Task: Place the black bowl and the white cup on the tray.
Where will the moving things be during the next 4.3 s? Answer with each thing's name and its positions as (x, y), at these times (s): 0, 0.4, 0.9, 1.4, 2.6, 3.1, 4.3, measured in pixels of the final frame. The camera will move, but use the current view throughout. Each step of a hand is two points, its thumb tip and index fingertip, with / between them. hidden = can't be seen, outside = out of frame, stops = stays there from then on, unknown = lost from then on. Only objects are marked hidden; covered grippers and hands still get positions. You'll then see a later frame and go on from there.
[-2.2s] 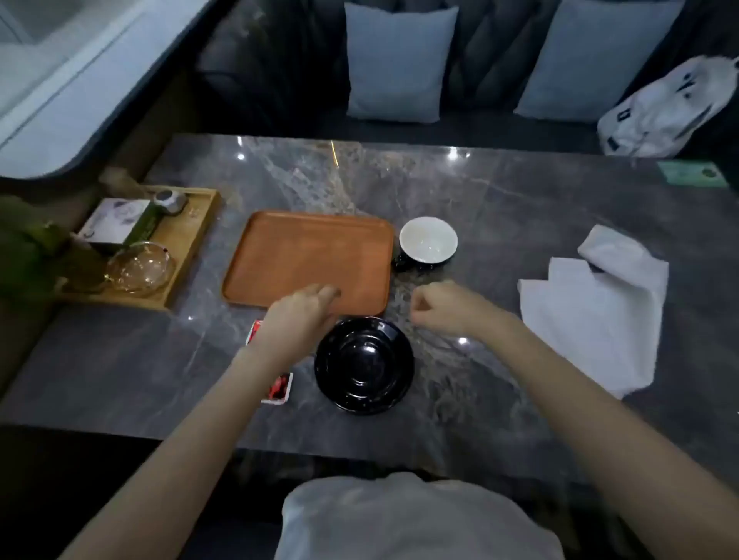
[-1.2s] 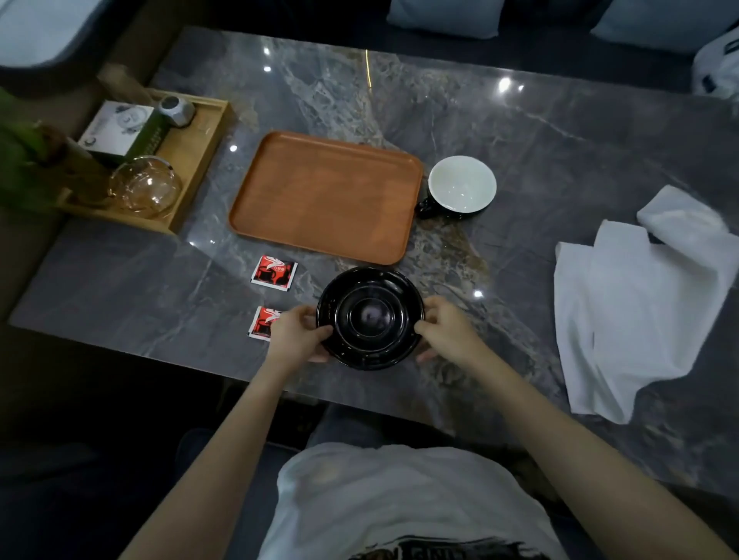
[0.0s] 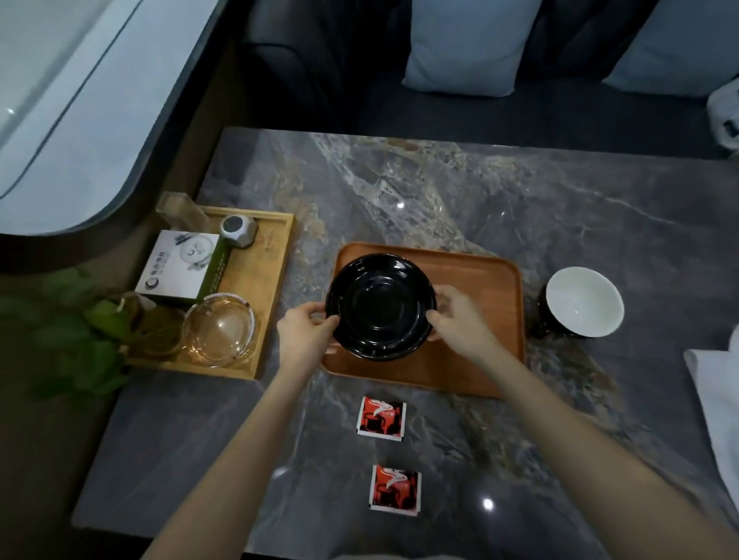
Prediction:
cup, white inside and black outside: (581, 304) (581, 304) (581, 304) (581, 304) (585, 303) (506, 279) (378, 297)
left hand: (335, 318)/(328, 306) (335, 320)/(329, 313) (338, 319)/(325, 312) (458, 303)/(443, 311) (550, 328)/(537, 329) (474, 319)/(456, 318) (351, 330)/(343, 318)
right hand: (430, 315)/(423, 292) (427, 313)/(422, 292) (425, 308)/(424, 304) (527, 301)/(507, 295) (630, 308)/(604, 287) (555, 277)/(530, 249) (411, 296)/(408, 278)

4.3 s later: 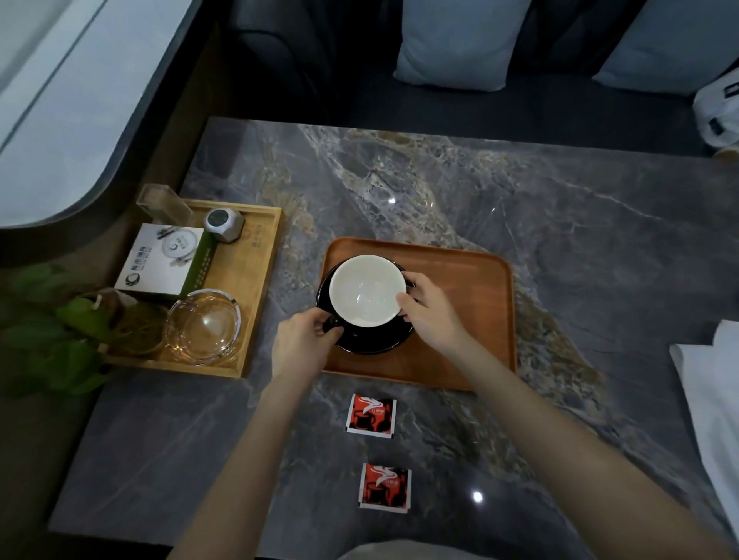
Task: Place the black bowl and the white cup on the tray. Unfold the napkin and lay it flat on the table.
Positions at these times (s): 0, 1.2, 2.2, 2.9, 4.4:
white cloth napkin: (714, 398) (714, 398) (714, 398) (729, 425) outside
left hand: (340, 326)/(332, 314) (521, 329)/(505, 325) (717, 491)/(674, 447) (720, 411)/(735, 361) unknown
right hand: (400, 292)/(398, 273) (586, 325)/(571, 319) (708, 416)/(714, 381) outside/(738, 396) outside

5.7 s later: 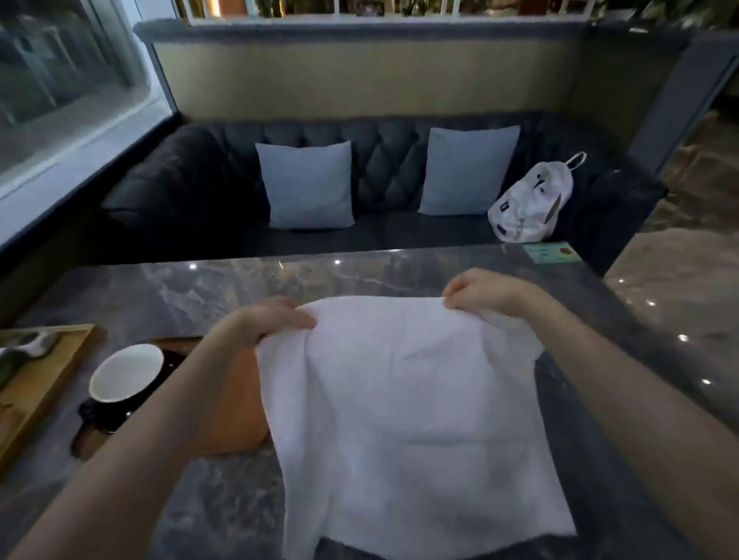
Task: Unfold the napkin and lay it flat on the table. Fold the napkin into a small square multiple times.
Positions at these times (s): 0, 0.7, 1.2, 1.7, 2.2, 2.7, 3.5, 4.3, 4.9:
white cloth napkin: (410, 421) (394, 409) (401, 405) (401, 405) (401, 405) (401, 405) (386, 409) (389, 415) (404, 419)
left hand: (319, 324)/(311, 322) (343, 331)/(339, 309) (424, 394)/(411, 371) (394, 377)/(387, 360) (410, 414)/(402, 385) (384, 438)/(370, 417) (457, 490)/(452, 451) (464, 492)/(457, 445) (402, 437)/(393, 416)
right hand: (447, 306)/(442, 310) (425, 308)/(418, 312) (427, 334)/(436, 319) (433, 346)/(444, 327) (408, 371)/(412, 353) (393, 437)/(400, 409) (513, 475)/(540, 472) (542, 476)/(547, 464) (445, 437)/(440, 420)

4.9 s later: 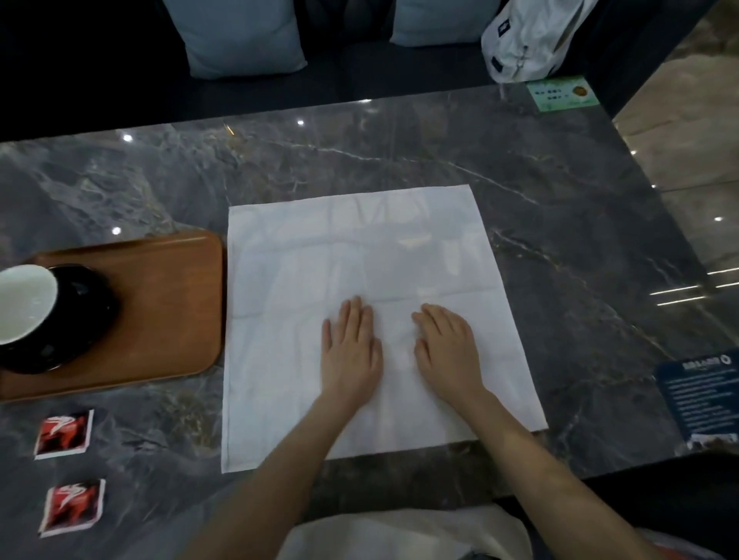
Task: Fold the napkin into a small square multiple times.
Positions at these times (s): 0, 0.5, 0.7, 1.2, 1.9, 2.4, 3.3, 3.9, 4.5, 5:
white cloth napkin: (379, 318) (379, 318) (379, 318) (380, 313) (364, 348) (373, 349) (376, 361) stops
left hand: (374, 342)/(364, 318) (366, 288)/(358, 268) (367, 288)/(358, 262) (368, 285)/(357, 268) (392, 397)/(383, 364) (385, 403)/(379, 389) (366, 479)/(365, 453) (377, 439)/(376, 437) (378, 442)/(373, 451) (390, 411)/(382, 382)
right hand: (422, 339)/(417, 318) (375, 223)/(367, 208) (365, 213)/(357, 183) (363, 192)/(358, 197) (376, 279)/(371, 280) (380, 378)/(375, 372) (386, 430)/(389, 431) (391, 429)/(394, 435) (403, 432)/(407, 438) (405, 426)/(409, 434)

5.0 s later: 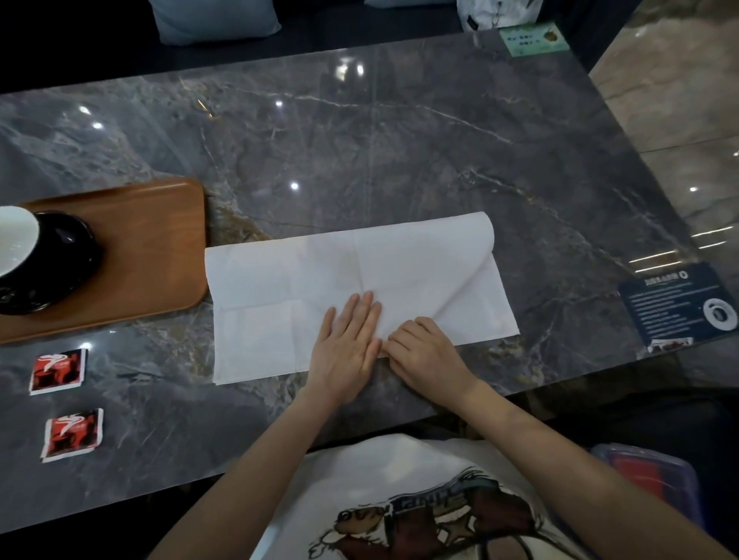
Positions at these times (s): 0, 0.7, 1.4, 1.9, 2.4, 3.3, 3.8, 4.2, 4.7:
left hand: (375, 331)/(368, 313) (373, 335)/(377, 297) (379, 329)/(374, 299) (378, 331)/(371, 305) (392, 348)/(379, 304) (364, 287)/(346, 253) (362, 291)/(348, 255) (365, 291)/(353, 256) (289, 308)/(268, 278)
right hand: (390, 343)/(394, 352) (400, 340)/(401, 342) (480, 296)/(468, 284) (528, 317)/(517, 304) (529, 333)/(512, 313) (426, 242)/(437, 213) (397, 299)/(407, 270) (407, 287)/(417, 257) (348, 294)/(354, 258)

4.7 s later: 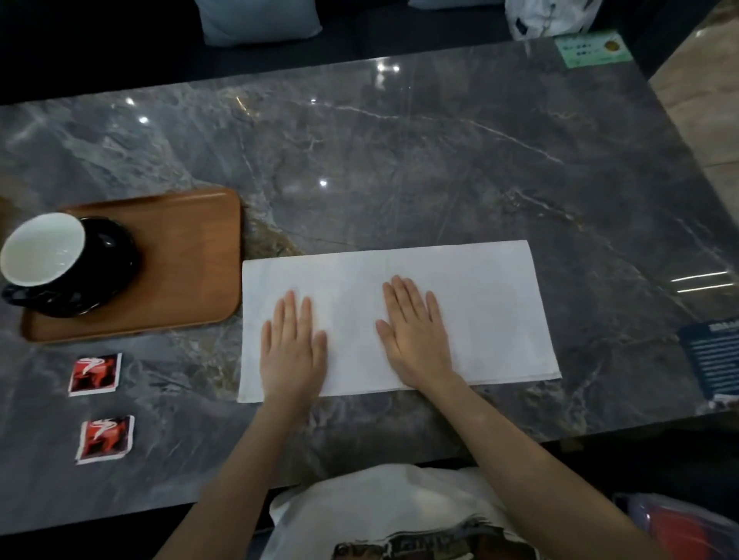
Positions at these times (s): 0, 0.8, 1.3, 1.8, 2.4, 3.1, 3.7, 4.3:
white cloth napkin: (395, 320) (395, 320) (395, 320) (394, 325) (398, 324) (327, 321) (313, 328) (313, 332)
left hand: (319, 330)/(300, 296) (314, 277)/(299, 248) (408, 315)/(394, 287) (413, 330)/(400, 300) (438, 314)/(422, 276) (311, 349)/(295, 309) (252, 379)/(247, 366) (246, 376)/(243, 398)
right hand: (380, 319)/(388, 280) (382, 320)/(391, 285) (431, 285)/(427, 265) (499, 259)/(507, 237) (477, 226)/(471, 223) (303, 244)/(299, 236) (251, 258)/(258, 262) (251, 265)/(259, 260)

